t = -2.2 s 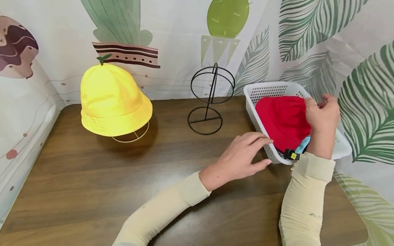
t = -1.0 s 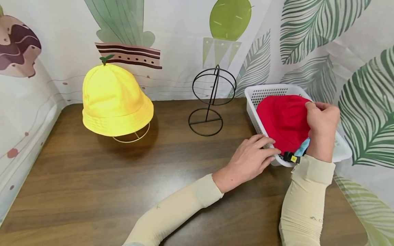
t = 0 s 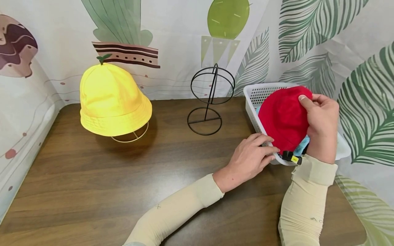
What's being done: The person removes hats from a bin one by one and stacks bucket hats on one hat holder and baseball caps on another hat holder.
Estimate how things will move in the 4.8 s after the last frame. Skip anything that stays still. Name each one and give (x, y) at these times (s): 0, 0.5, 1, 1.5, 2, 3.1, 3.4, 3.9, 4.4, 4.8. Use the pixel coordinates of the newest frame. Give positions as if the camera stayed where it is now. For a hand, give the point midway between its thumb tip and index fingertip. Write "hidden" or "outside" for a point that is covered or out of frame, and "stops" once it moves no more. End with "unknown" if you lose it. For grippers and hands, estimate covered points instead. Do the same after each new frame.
red bucket hat: (286, 116) (288, 115) (293, 111) (297, 110) (295, 109) (285, 112) (277, 113) (261, 117) (248, 111) (227, 109)
left hand: (271, 153) (271, 153) (271, 153) (269, 154) (266, 157) (231, 131) (226, 132) (220, 130) (213, 128) (205, 131)
right hand: (297, 96) (300, 93) (310, 91) (321, 88) (326, 90) (328, 109) (323, 112) (308, 108) (296, 102) (277, 101)

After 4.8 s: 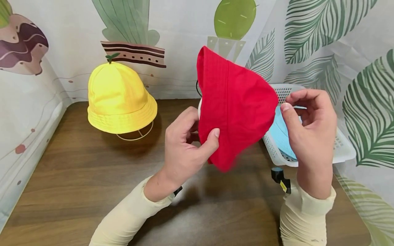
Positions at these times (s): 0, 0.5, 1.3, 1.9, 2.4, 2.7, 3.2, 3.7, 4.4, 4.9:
red bucket hat: (234, 108) (236, 100) (235, 111) (237, 114) (235, 111) (232, 105) (227, 100) (225, 100) (223, 102) (224, 93)
left hand: (211, 130) (216, 131) (226, 148) (217, 136) (205, 126) (192, 117) (176, 107) (165, 99) (153, 89) (154, 87)
right hand: (282, 101) (231, 139) (223, 141) (221, 136) (228, 132) (237, 124) (251, 115) (264, 112) (281, 106) (287, 97)

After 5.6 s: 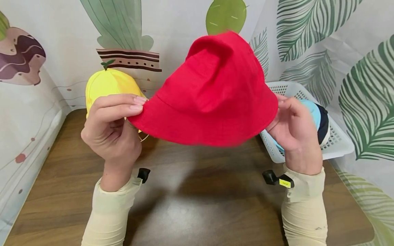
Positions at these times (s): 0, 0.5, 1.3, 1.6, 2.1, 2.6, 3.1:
red bucket hat: (212, 92) (217, 97) (212, 91) (204, 93) (188, 89) (166, 82) (134, 73)
left hand: (132, 105) (142, 106) (151, 102) (145, 92) (138, 86) (118, 84) (86, 78)
right hand: (269, 98) (268, 92) (263, 95) (253, 97) (237, 95) (217, 89) (184, 80)

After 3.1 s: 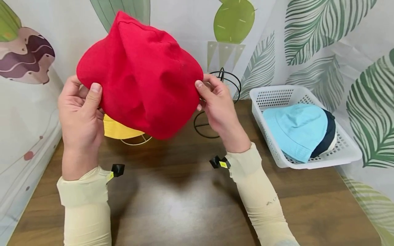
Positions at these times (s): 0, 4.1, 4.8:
red bucket hat: (142, 75) (120, 100) (122, 99)
right hand: (191, 83) (156, 107) (164, 113)

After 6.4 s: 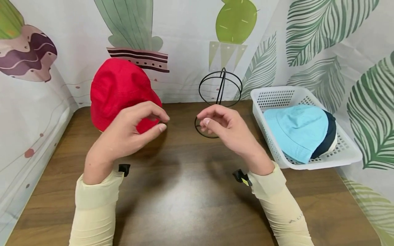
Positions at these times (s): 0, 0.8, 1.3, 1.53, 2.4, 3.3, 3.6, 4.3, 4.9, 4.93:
light blue bucket hat: (297, 131) (297, 131) (297, 131) (297, 131) (297, 131) (294, 129) (293, 128) (294, 126) (294, 123) (294, 122)
left hand: (162, 125) (197, 140) (217, 147) (227, 148) (262, 153) (274, 158) stops
right hand: (198, 119) (265, 91) (311, 84) (322, 85) (323, 96) (320, 108) (310, 116) (305, 112) (306, 104) (306, 104)

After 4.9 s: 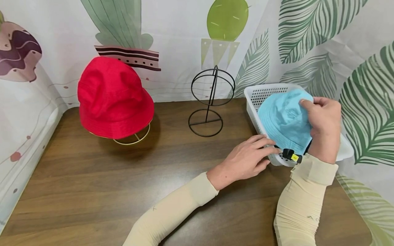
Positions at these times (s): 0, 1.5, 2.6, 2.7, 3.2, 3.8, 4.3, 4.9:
light blue bucket hat: (287, 120) (294, 114) (279, 111) (277, 111) (251, 107) (225, 120) (220, 100) (221, 106)
left hand: (268, 155) (265, 155) (243, 134) (240, 131) (224, 127) (206, 127) (214, 134) (214, 142)
right hand: (299, 101) (321, 88) (324, 93) (324, 92) (300, 88) (259, 108) (216, 134) (213, 128)

